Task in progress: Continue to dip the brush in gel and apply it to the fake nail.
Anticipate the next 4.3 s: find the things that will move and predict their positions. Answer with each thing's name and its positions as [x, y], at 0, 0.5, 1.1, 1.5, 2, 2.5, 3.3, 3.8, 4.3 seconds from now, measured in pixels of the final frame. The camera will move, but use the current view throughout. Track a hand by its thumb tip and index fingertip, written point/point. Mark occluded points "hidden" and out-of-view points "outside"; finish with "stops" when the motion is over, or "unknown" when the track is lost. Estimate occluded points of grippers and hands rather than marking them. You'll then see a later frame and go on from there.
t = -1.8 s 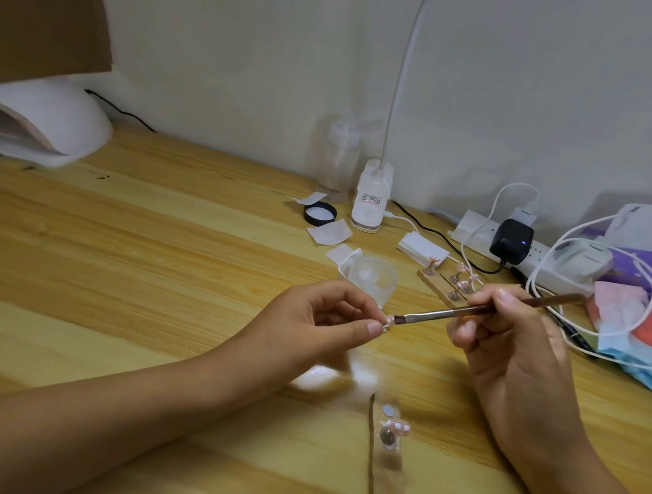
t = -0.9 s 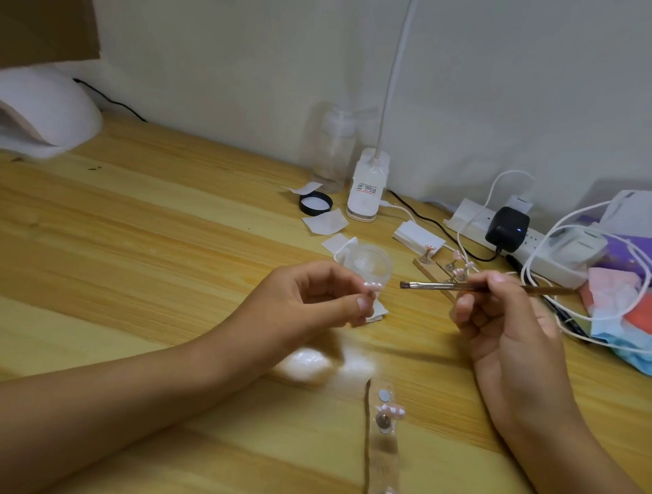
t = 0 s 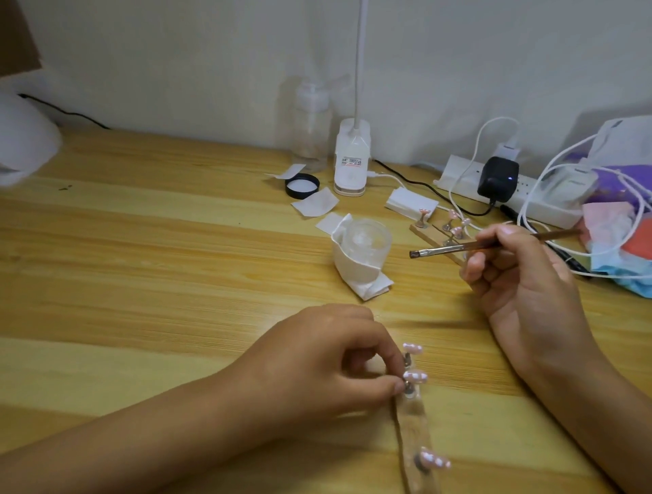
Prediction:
brown-handled nail brush: [494, 242] [491, 245] [508, 239] [512, 240] [486, 258] [479, 258] [498, 239] [503, 239] [508, 247]
translucent gel jar: [362, 250] [362, 250] [362, 250] [365, 246] [383, 249] [386, 251] [370, 245] stops
pink dotted fake nail on metal stand: [413, 382] [412, 369] [327, 234] [332, 226] [357, 239] [361, 240] [320, 225] [339, 240] [380, 267]
left hand: [407, 385]/[404, 369] [421, 382]/[407, 365] [336, 234]/[338, 234] [345, 228]/[342, 237] [363, 239]/[365, 244] [367, 249]/[374, 249] [330, 231]/[333, 234] [349, 242]/[350, 242] [381, 280]/[390, 272]
right hand: [492, 226]/[484, 236] [490, 229]/[479, 239] [503, 225]/[490, 233] [501, 232]/[481, 231] [454, 255]/[435, 251] [446, 256]/[430, 259] [496, 226]/[462, 228] [488, 231]/[467, 229] [499, 250]/[488, 237]

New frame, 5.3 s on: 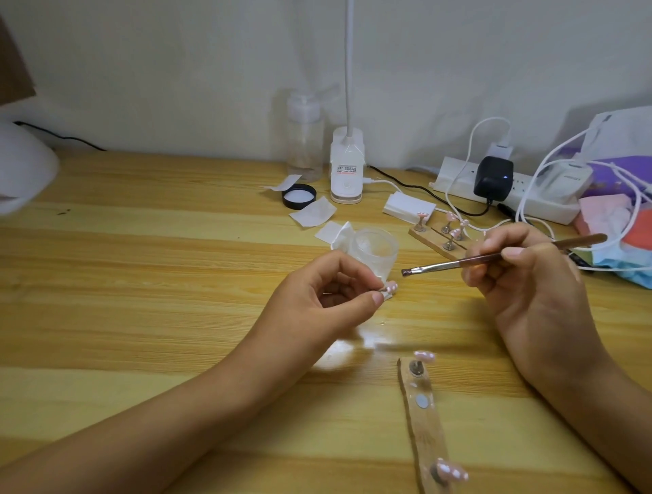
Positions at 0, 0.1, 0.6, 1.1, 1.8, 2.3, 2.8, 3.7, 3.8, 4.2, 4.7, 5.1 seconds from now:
brown-handled nail brush: [504, 256] [500, 255] [495, 257] [490, 261] [491, 264] [497, 261] [499, 256] [480, 255] [483, 252] [487, 250] [486, 255] [488, 258]
right hand: [496, 254]/[485, 255] [495, 254]/[485, 256] [486, 258]/[475, 260] [482, 260]/[473, 263] [483, 263]/[474, 267] [490, 264]/[477, 262] [490, 254]/[476, 250] [479, 236]/[462, 257] [491, 236]/[469, 253] [492, 235]/[471, 250] [485, 237]/[470, 253] [483, 258]/[463, 253]

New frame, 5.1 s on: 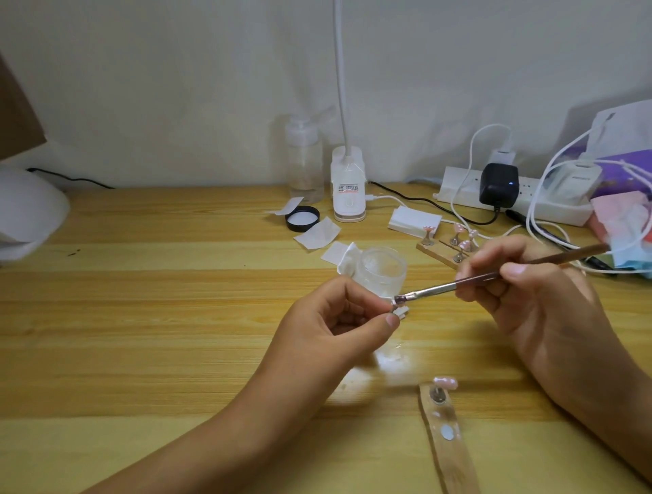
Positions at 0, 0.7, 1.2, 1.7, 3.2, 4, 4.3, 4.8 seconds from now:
brown-handled nail brush: [502, 273] [515, 264] [515, 260] [516, 261] [518, 248] [502, 281] [492, 286] [537, 266]
translucent gel jar: [379, 272] [379, 272] [379, 272] [379, 272] [379, 272] [398, 275] [407, 282] [379, 276]
pink dotted fake nail on metal stand: [395, 306] [394, 304] [470, 428] [459, 418] [449, 422] stops
pink dotted fake nail on metal stand: outside outside outside outside [330, 266] [374, 285] [389, 297] [349, 273]
left hand: [400, 323]/[396, 316] [405, 315]/[397, 310] [468, 406]/[444, 405] [450, 416]/[441, 415] [332, 266]/[351, 269] [372, 288]/[392, 289] [379, 297]/[392, 303] [352, 271]/[362, 274]
right hand: [496, 272]/[474, 269] [506, 262]/[490, 262] [507, 257]/[493, 259] [509, 257]/[496, 259] [510, 250]/[484, 241] [482, 287]/[454, 282] [469, 294]/[441, 296] [523, 276]/[495, 276]

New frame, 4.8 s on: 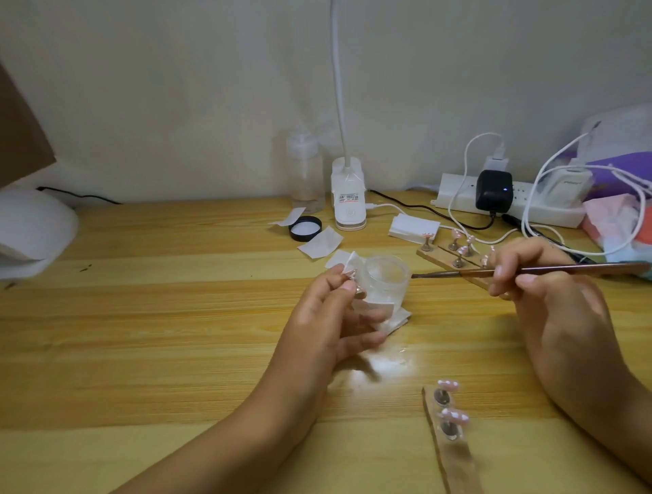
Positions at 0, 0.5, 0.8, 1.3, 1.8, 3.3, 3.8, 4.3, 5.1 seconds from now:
brown-handled nail brush: [530, 271] [509, 255] [498, 264] [490, 275] [504, 266] [519, 255] [491, 268] [496, 267] [497, 271]
pink dotted fake nail on metal stand: [354, 282] [395, 315] [411, 322] [413, 327] [414, 332] [408, 323] [410, 326] [412, 327] [414, 333]
left hand: [355, 279]/[366, 283] [399, 326]/[406, 333] [410, 333]/[418, 327] [414, 338]/[419, 335] [411, 342]/[416, 339] [408, 338]/[411, 335] [410, 337]/[414, 330] [409, 337]/[415, 333] [411, 344]/[415, 337]
right hand: [518, 281]/[491, 282] [512, 246]/[503, 251] [497, 256]/[497, 255] [487, 269]/[482, 268] [492, 256]/[498, 257] [499, 252]/[475, 245] [487, 263]/[474, 267] [492, 262]/[480, 257] [496, 262]/[485, 266]

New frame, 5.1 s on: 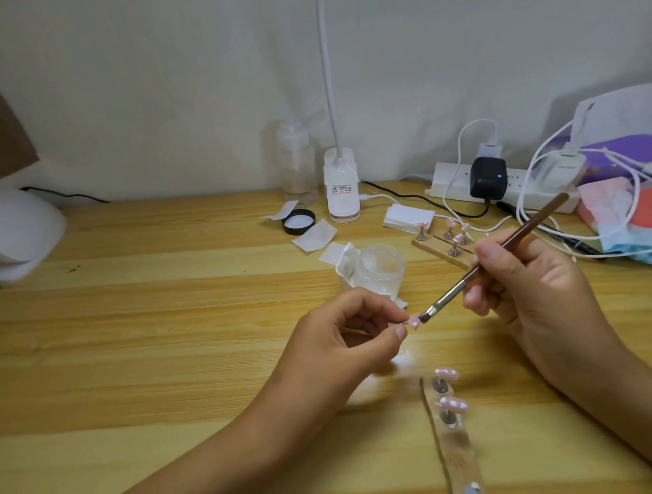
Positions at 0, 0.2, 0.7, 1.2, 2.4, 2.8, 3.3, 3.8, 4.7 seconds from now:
brown-handled nail brush: [494, 257] [489, 261] [491, 259] [503, 254] [514, 249] [511, 250] [513, 249] [515, 248] [504, 260]
pink dotted fake nail on metal stand: [411, 323] [411, 326] [414, 327] [410, 315] [484, 468] outside stops
large pink dotted fake nail on metal stand: hidden hidden hidden hidden outside outside outside [417, 338] [414, 331]
left hand: [408, 334]/[412, 326] [407, 336]/[414, 329] [411, 335]/[417, 328] [413, 335]/[412, 327] [487, 435]/[461, 437] [482, 488]/[459, 479] outside [418, 353]/[426, 344] [415, 348]/[415, 341]
right hand: [493, 247]/[482, 252] [492, 254]/[475, 253] [485, 253]/[476, 256] [476, 255]/[484, 259] [491, 247]/[488, 248] [490, 246]/[486, 249] [494, 244]/[487, 246] [499, 242]/[493, 244] [482, 258]/[472, 265]

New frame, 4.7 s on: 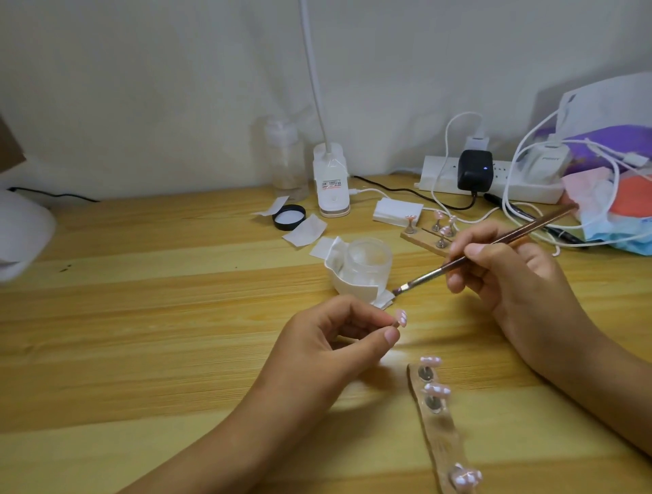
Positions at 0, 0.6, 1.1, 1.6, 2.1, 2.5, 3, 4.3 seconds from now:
brown-handled nail brush: [485, 250] [466, 260] [475, 248] [480, 264] [509, 256] [489, 258] [491, 255] [515, 245]
large pink dotted fake nail on metal stand: [398, 320] [398, 328] [404, 325] [400, 324] [383, 305] [385, 308] [395, 318] [378, 301]
left hand: [399, 336]/[400, 330] [400, 338]/[403, 333] [404, 340]/[405, 336] [401, 337]/[408, 336] [388, 322]/[397, 314] [392, 326]/[399, 319] [396, 327]/[401, 322] [391, 318]/[390, 299]
right hand: [464, 249]/[454, 256] [464, 236]/[439, 267] [467, 231]/[444, 258] [463, 260]/[459, 273] [490, 255]/[471, 259] [466, 257]/[451, 262] [470, 246]/[463, 263] [473, 241]/[455, 239]

